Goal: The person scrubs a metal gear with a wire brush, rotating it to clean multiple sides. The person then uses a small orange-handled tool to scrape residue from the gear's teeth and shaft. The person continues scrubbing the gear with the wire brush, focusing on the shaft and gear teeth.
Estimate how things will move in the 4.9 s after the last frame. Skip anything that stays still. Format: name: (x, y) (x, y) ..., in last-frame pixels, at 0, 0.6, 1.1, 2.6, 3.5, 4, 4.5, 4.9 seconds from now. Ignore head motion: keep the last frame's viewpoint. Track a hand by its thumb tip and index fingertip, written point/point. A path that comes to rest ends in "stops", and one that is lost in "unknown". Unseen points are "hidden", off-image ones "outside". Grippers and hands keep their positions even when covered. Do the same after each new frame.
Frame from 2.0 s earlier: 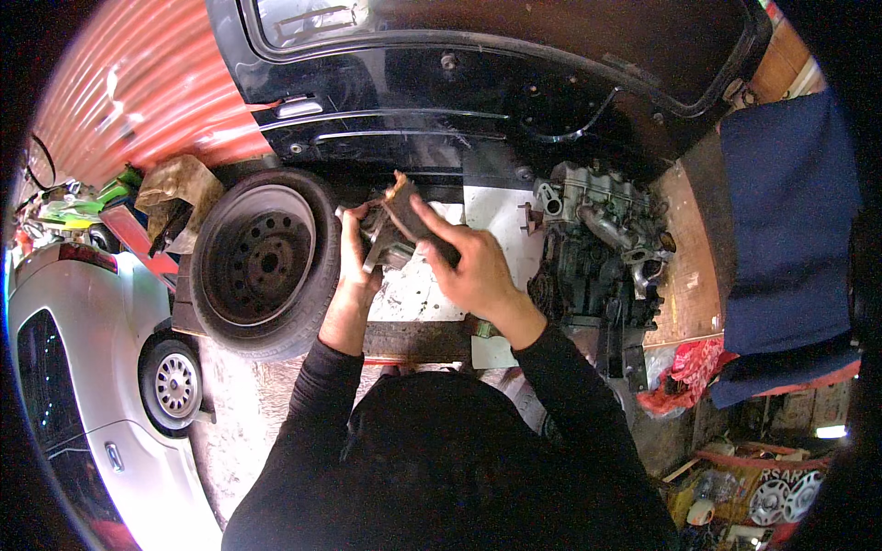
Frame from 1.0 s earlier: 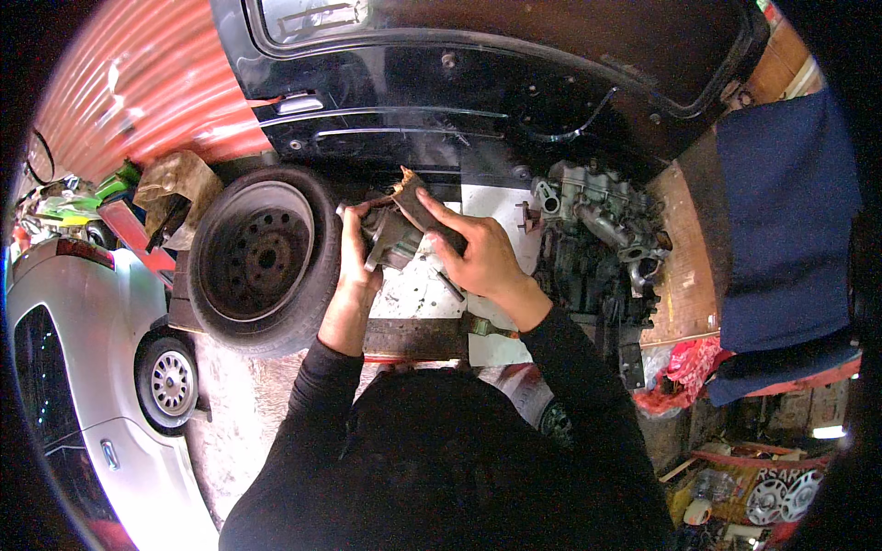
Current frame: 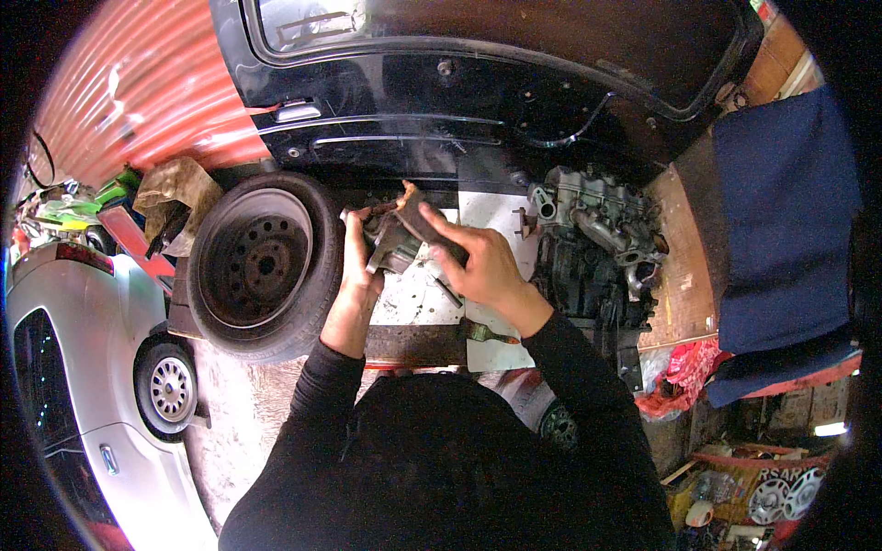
cast metal housing: (390, 242) (389, 239) (389, 244) (388, 241) (366, 262) (366, 281) (342, 293) (332, 283)
wooden wire brush: (427, 225) (426, 226) (424, 233) (428, 226) (404, 272) (417, 266) (443, 291) (424, 296)
left hand: (355, 209)/(385, 203) (356, 206)/(385, 204) (356, 212)/(386, 208) (357, 207)/(385, 203) (335, 235)/(373, 213) (332, 257)/(378, 234) (303, 274)/(354, 239) (289, 258)/(337, 238)
right hand: (430, 251)/(423, 203) (427, 253)/(420, 204) (431, 261)/(417, 215) (431, 254)/(421, 205) (435, 317)/(403, 274) (432, 288)/(412, 250) (445, 305)/(444, 269) (420, 311)/(428, 276)

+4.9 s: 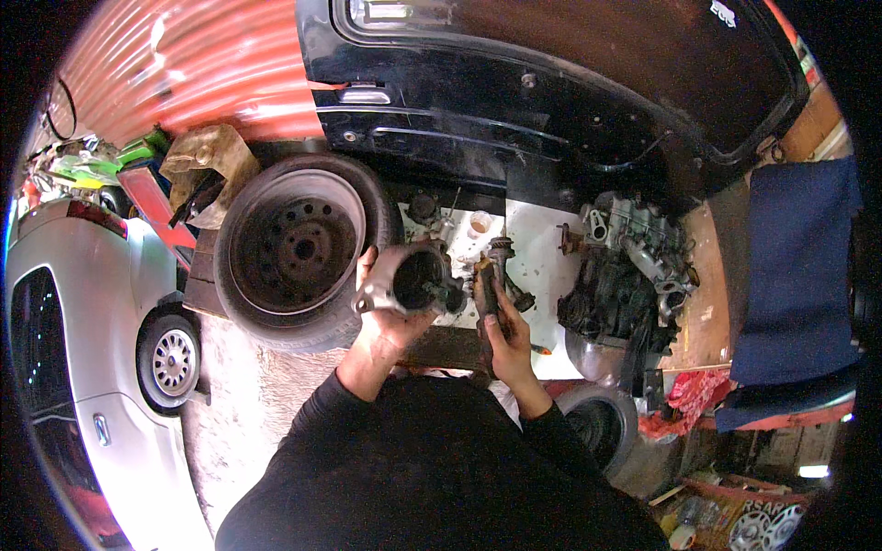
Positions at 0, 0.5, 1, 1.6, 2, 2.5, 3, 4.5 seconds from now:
cast metal housing: (408, 281) (424, 272) (434, 266) (434, 262) (456, 270) (475, 295) (491, 293) (428, 312)
wooden wire brush: (489, 303) (522, 287) (534, 272) (559, 259) (572, 267) (610, 278) (628, 290) (518, 299)
left hand: (361, 249)/(419, 235) (374, 246)/(425, 239) (402, 255)/(407, 238) (406, 251)/(395, 240) (443, 263)/(445, 228) (471, 252)/(459, 250) (429, 294)/(462, 274) (385, 317)/(405, 294)
right hand: (486, 317)/(495, 283) (492, 325)/(506, 289) (492, 290)/(498, 243) (496, 278)/(501, 238) (497, 315)/(514, 257) (472, 318)/(514, 256) (502, 304)/(523, 256) (482, 327)/(490, 304)

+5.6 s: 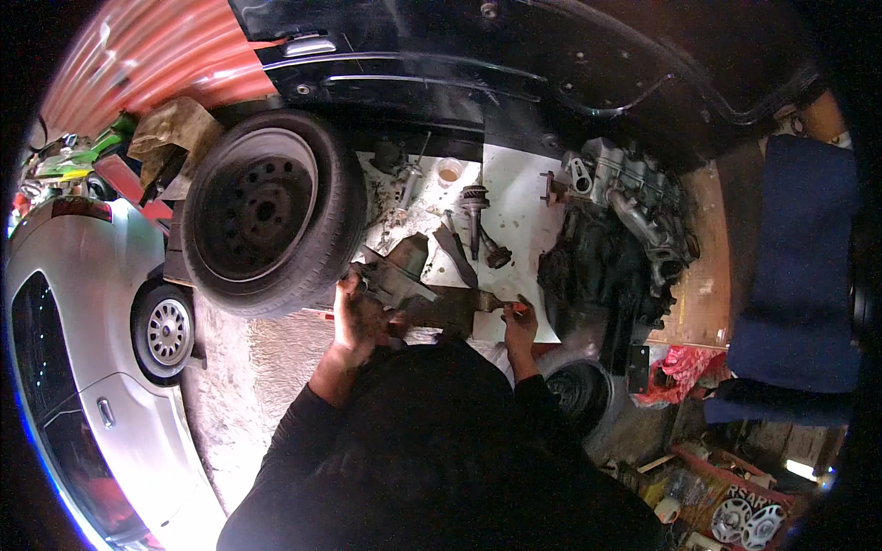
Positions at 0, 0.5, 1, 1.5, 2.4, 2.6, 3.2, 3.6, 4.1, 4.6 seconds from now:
cast metal housing: (395, 274) (392, 263) (385, 262) (386, 266) (398, 254) (399, 262) (392, 263) (398, 270) (391, 264) (398, 275)
orange-handled paintbrush: (492, 303) (462, 265) (439, 246) (426, 268) (497, 243) (478, 288) (494, 246) (464, 253) (502, 237) (506, 231)
left hand: (348, 275)/(382, 255) (339, 270)/(369, 241) (335, 271)/(366, 240) (340, 275)/(366, 241) (335, 255)/(380, 227) (339, 265)/(373, 232) (370, 296)/(357, 240) (375, 303)/(363, 246) (379, 301)/(352, 243) (404, 315)/(379, 248)
right hand: (508, 308)/(514, 300) (494, 277)/(506, 262) (468, 241)/(476, 226) (458, 237)/(465, 225) (503, 235)/(512, 222) (487, 255)/(492, 243) (491, 228)/(502, 216) (473, 234)/(482, 223) (506, 216)/(517, 206) (513, 202)/(522, 195)

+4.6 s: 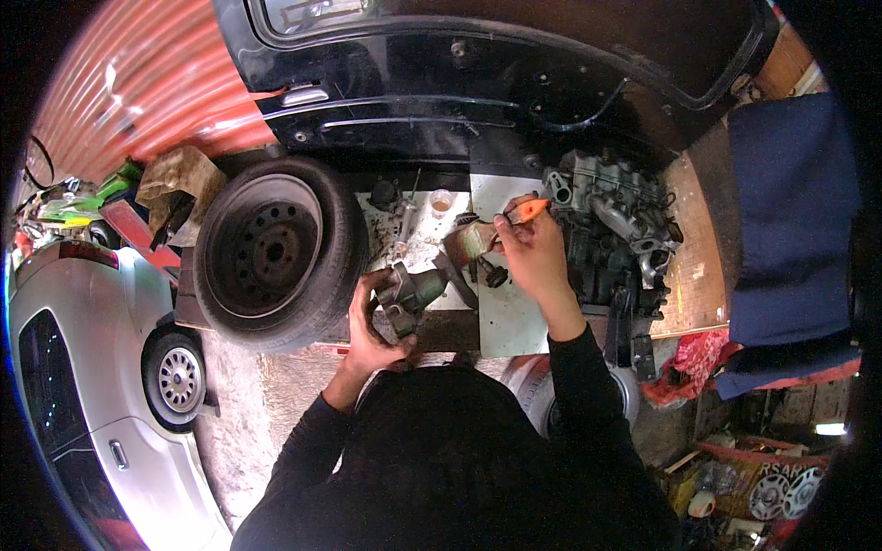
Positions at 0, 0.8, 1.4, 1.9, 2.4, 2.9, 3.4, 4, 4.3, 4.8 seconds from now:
cast metal housing: (405, 298) (399, 270) (427, 281) (450, 285) (461, 285) (462, 296) (453, 235) (366, 216) (335, 198) (360, 202)
orange-handled paintbrush: (491, 231) (484, 272) (559, 239) (567, 247) (568, 251) (575, 252) (587, 183) (483, 215) (525, 178) (517, 201)
left hand: (415, 333)/(386, 275) (368, 250)/(406, 249) (396, 260)/(450, 257) (418, 267)/(478, 263) (426, 268)/(478, 261) (483, 285)/(435, 258) (448, 247)/(442, 207) (397, 227)/(347, 170) (362, 221)/(307, 167) (321, 176)/(367, 172)
right hand: (499, 220)/(506, 213) (486, 287)/(493, 269) (565, 256)/(579, 241) (589, 256)/(598, 242) (593, 260)/(602, 245) (601, 245)/(608, 231) (585, 189)/(595, 183) (504, 220)/(527, 199) (532, 190)/(552, 179) (520, 225)/(544, 212)

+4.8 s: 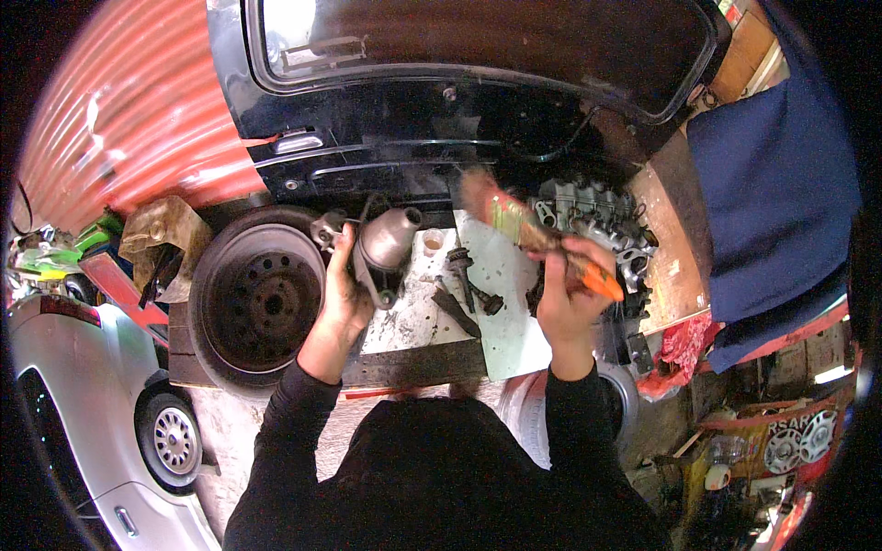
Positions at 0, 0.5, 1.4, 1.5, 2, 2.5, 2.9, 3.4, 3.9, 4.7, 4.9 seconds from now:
cast metal housing: (382, 249) (412, 276) (447, 287) (448, 292) (463, 316) (465, 324) (472, 340) (464, 339) (465, 238) (454, 226) (448, 225)
orange-handled paintbrush: (537, 237) (568, 236) (543, 295) (549, 295) (542, 290) (533, 290) (547, 275) (549, 303) (531, 339) (537, 349) (535, 346)
left hand: (344, 226)/(382, 219) (385, 248)/(443, 242) (386, 298)/(416, 272) (396, 297)/(422, 280) (467, 327)/(442, 295) (460, 331)/(433, 297) (459, 331)/(445, 312) (440, 310)/(446, 315) (459, 216)/(451, 229) (454, 208)/(429, 227) (459, 213)/(427, 227)
right hand: (543, 257)/(561, 243) (573, 255)/(590, 240) (545, 302)/(556, 291) (552, 306)/(564, 293) (537, 301)/(544, 290) (524, 296)/(528, 286) (546, 278)/(552, 267) (565, 307)/(564, 306) (548, 346)/(545, 346) (545, 372)/(548, 370) (541, 368)/(541, 368)

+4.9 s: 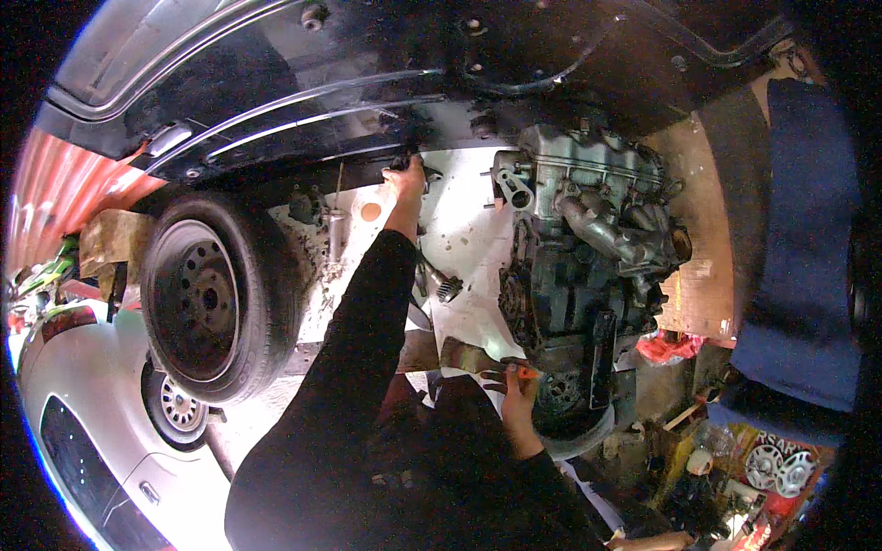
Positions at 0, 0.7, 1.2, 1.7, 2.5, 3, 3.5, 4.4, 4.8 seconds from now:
wooden wire brush: (418, 315) (418, 315) (418, 315) (418, 315) (418, 315) (418, 315) (370, 311) (302, 380) (283, 403)
orange-handled paintbrush: (488, 364) (480, 325) stops
dark helical gear on short shaft: (445, 285) (445, 285) (445, 285) (465, 284) (442, 280) (344, 324) (349, 324) (320, 330) (269, 361)
left hand: (428, 154)/(392, 170) (436, 316)/(433, 300) (435, 271)/(437, 264) (452, 269)/(460, 262) (425, 287)/(417, 287) (348, 334)/(343, 337) (363, 339)/(360, 343) (331, 327)/(344, 334) (298, 345)/(318, 343)
right hand: (506, 370)/(508, 366) (486, 351)/(489, 345) (505, 378)/(505, 372) (504, 384)/(503, 380) (493, 374)/(491, 368) (428, 309)/(431, 302) (400, 311)/(416, 283) (389, 334)/(375, 307) (374, 339)/(371, 308)

